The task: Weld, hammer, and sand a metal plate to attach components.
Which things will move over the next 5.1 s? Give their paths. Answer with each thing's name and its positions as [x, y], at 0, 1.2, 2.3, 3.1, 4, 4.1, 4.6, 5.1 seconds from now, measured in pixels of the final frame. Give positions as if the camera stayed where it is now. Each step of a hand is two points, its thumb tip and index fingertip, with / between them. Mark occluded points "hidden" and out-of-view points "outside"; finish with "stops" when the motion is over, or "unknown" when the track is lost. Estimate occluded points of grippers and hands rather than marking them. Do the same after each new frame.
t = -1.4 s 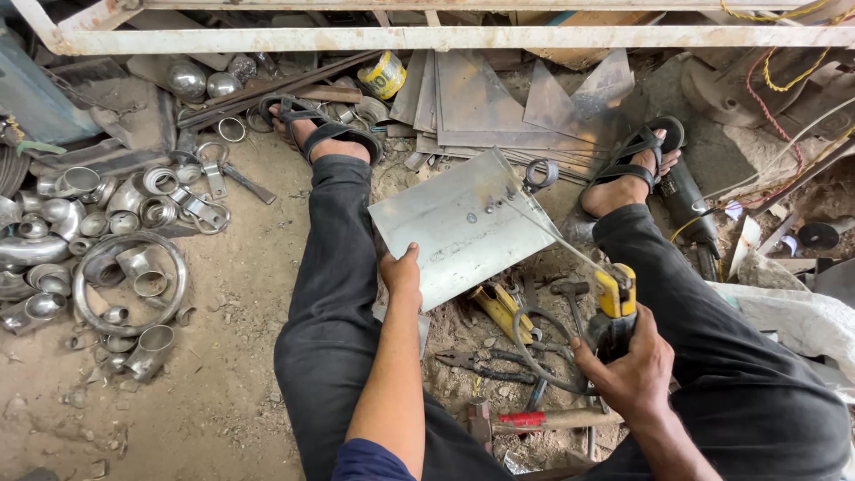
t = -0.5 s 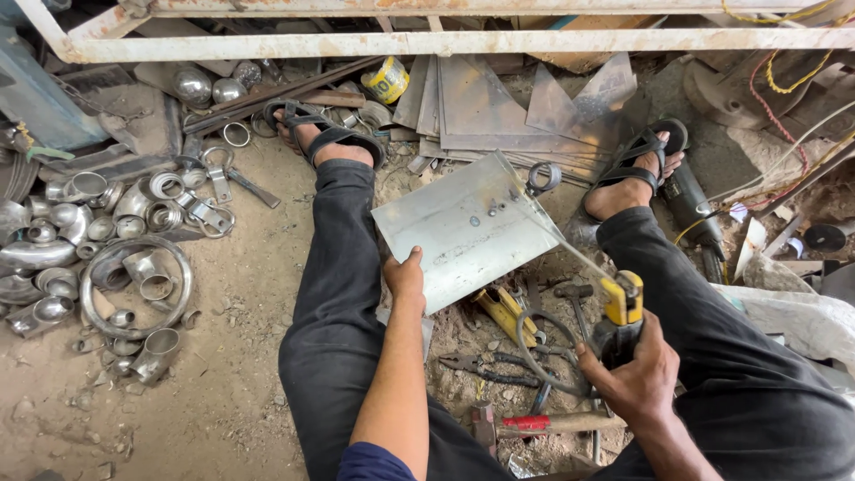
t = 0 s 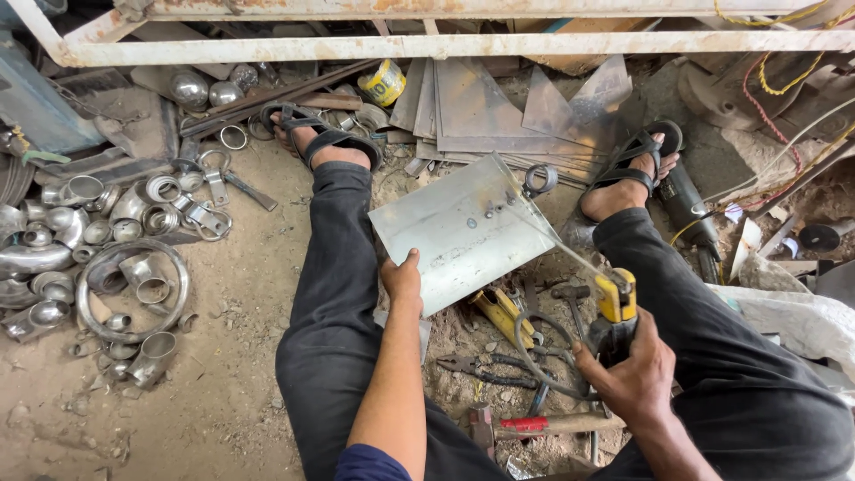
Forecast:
left hand: [414, 251]/[409, 248] [416, 249]/[412, 247] [415, 249]/[411, 247] [415, 249]/[411, 248] [415, 250]/[410, 248] [415, 249]/[410, 247] [416, 251]/[405, 243] [388, 240]/[401, 247]

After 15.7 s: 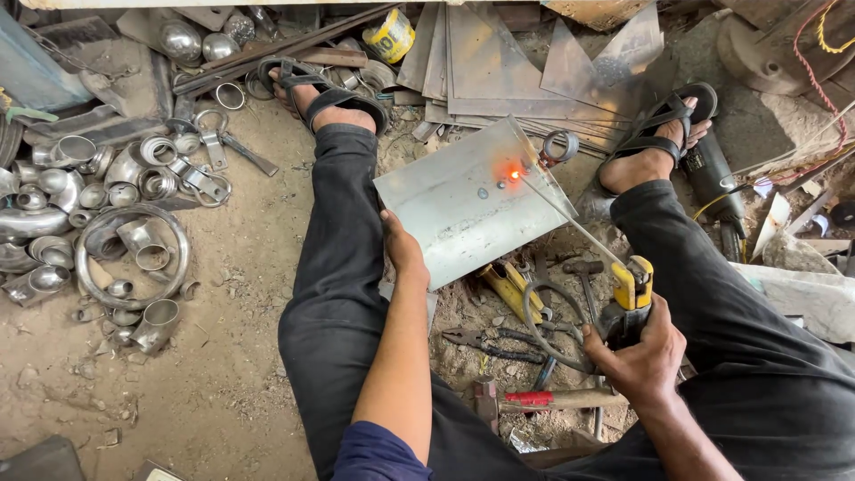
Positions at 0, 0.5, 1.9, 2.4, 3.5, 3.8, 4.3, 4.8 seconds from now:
left hand: [382, 210]/[392, 215] [385, 211]/[390, 211] [401, 212]/[415, 223] [390, 207]/[404, 212] [387, 209]/[400, 214] [387, 208]/[396, 215] [386, 209]/[391, 215] [387, 212]/[405, 214]

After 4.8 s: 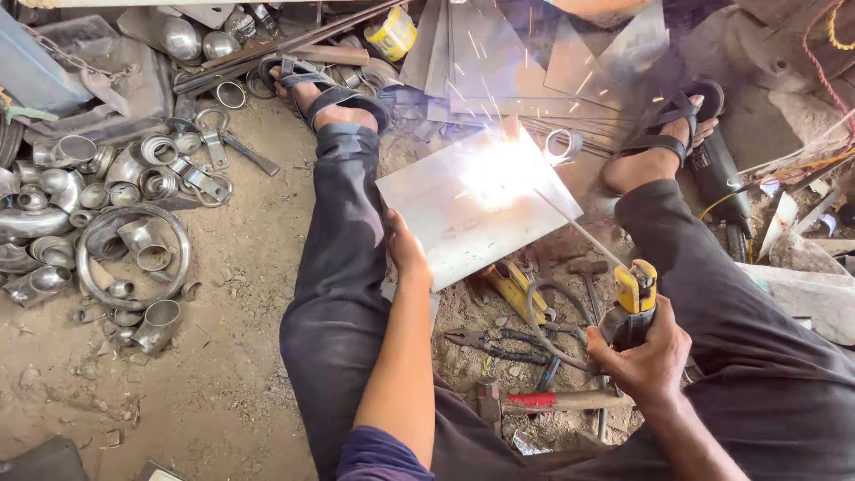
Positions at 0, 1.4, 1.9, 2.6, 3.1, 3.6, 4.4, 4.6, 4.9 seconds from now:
rectangular metal plate: [478, 202] [478, 203] [478, 203] [477, 203] [481, 205] [480, 204] [472, 183] [479, 182] [478, 200]
yellow and black electrode holder with rod: [636, 306] [649, 317] [637, 311] [654, 314] [767, 325] [549, 338] hidden hidden hidden
left hand: [389, 211]/[408, 213] [387, 213]/[396, 213] [387, 212]/[398, 214] [386, 212]/[399, 214] [391, 213]/[401, 210] [416, 209]/[415, 219] [429, 202]/[412, 197] [434, 201]/[420, 197] [434, 216]/[421, 209]
right hand: [590, 328]/[629, 303] [597, 333]/[645, 307] [593, 332]/[632, 306] [602, 327]/[645, 311] [716, 356]/[738, 335] [541, 364]/[538, 353] [405, 317]/[406, 327] [445, 349]/[447, 362] [599, 318]/[607, 310]

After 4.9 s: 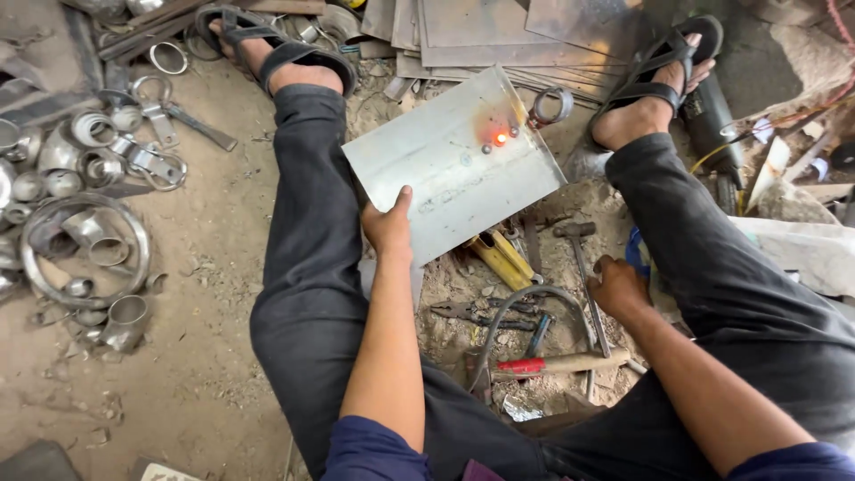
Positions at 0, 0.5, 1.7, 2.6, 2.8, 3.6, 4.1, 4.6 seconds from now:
hammer with red-banded wooden handle: [533, 366] [533, 366] [595, 330] [604, 127] [574, 150] [562, 153] [682, 105] [553, 167]
right hand: [585, 277]/[593, 268] [525, 345]/[527, 339] [629, 349]/[634, 329] [555, 185]/[576, 193] [555, 183]/[568, 191] [547, 196]/[559, 202] [607, 180]/[620, 184] [549, 217]/[561, 220]

